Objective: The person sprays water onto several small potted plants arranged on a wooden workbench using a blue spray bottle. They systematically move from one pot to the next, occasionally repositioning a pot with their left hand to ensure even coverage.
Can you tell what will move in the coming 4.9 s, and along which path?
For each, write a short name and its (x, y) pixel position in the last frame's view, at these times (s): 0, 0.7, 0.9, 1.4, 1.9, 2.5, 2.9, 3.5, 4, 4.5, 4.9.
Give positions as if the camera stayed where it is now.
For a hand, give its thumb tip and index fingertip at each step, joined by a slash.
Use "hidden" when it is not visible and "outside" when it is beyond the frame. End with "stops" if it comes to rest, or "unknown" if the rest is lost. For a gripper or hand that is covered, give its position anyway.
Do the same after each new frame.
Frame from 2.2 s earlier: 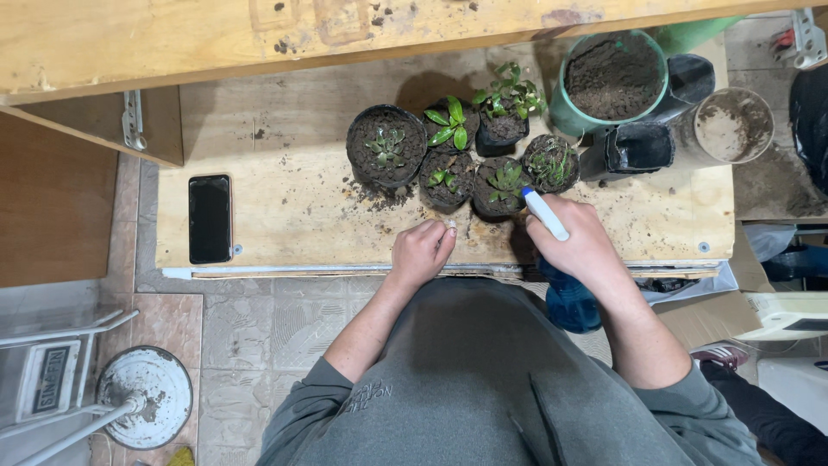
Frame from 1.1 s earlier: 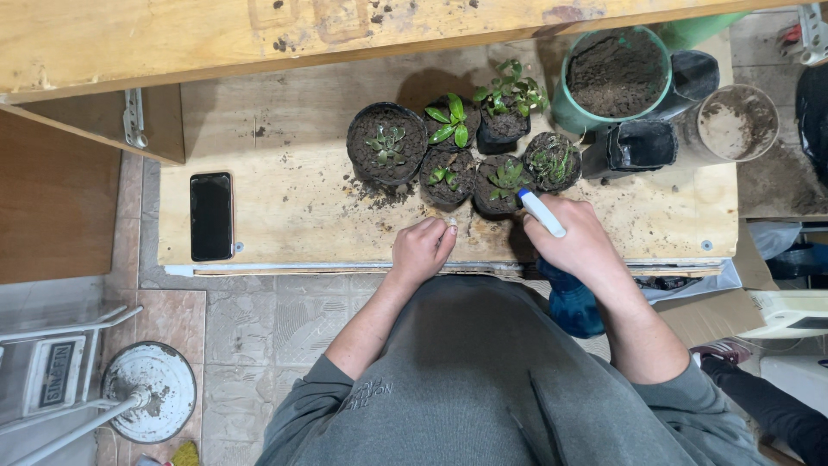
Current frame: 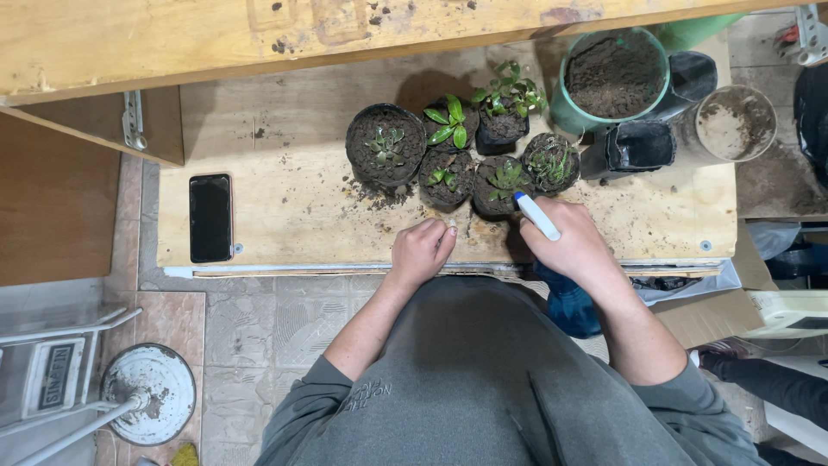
right hand: (523, 228)/(534, 233) (523, 229)/(531, 236) (523, 230)/(532, 236) (533, 224)/(536, 227) (523, 229)/(531, 241) (525, 227)/(534, 234) (521, 229)/(531, 238) (520, 226)/(532, 236) (537, 213)/(546, 222) (546, 212)/(547, 215) (544, 215)/(551, 221)

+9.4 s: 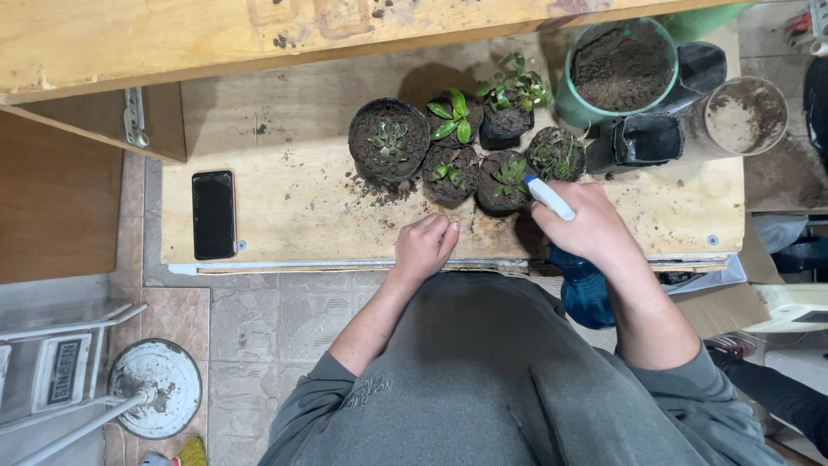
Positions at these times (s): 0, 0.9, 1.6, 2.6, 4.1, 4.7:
blue spray bottle with white trigger head: (578, 272) (577, 272) (581, 269) (572, 256) (577, 271) (581, 264)
right hand: (536, 209)/(544, 221) (534, 211)/(544, 220) (541, 208)/(548, 219) (547, 190)/(545, 198) (536, 210)/(541, 221) (547, 206)/(549, 215)

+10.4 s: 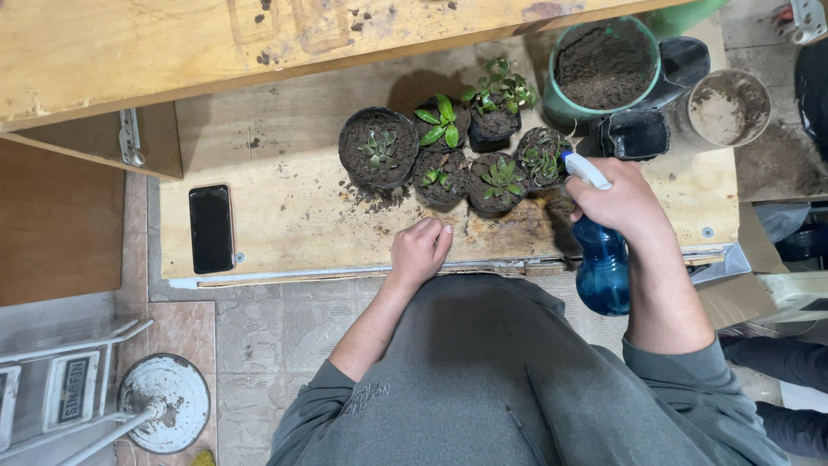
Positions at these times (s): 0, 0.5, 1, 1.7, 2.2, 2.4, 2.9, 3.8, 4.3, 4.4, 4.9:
blue spray bottle with white trigger head: (600, 246) (599, 238) (596, 245) (573, 270) (573, 267) (573, 264) (570, 266) (575, 270) (577, 267) stops
right hand: (568, 187)/(568, 200) (582, 176)/(580, 183) (576, 187)/(570, 194) (519, 219)/(526, 223) (520, 217)/(528, 223) (518, 214)/(526, 220) (516, 219)/(524, 225) (522, 220)/(532, 226) (523, 213)/(529, 218) stops

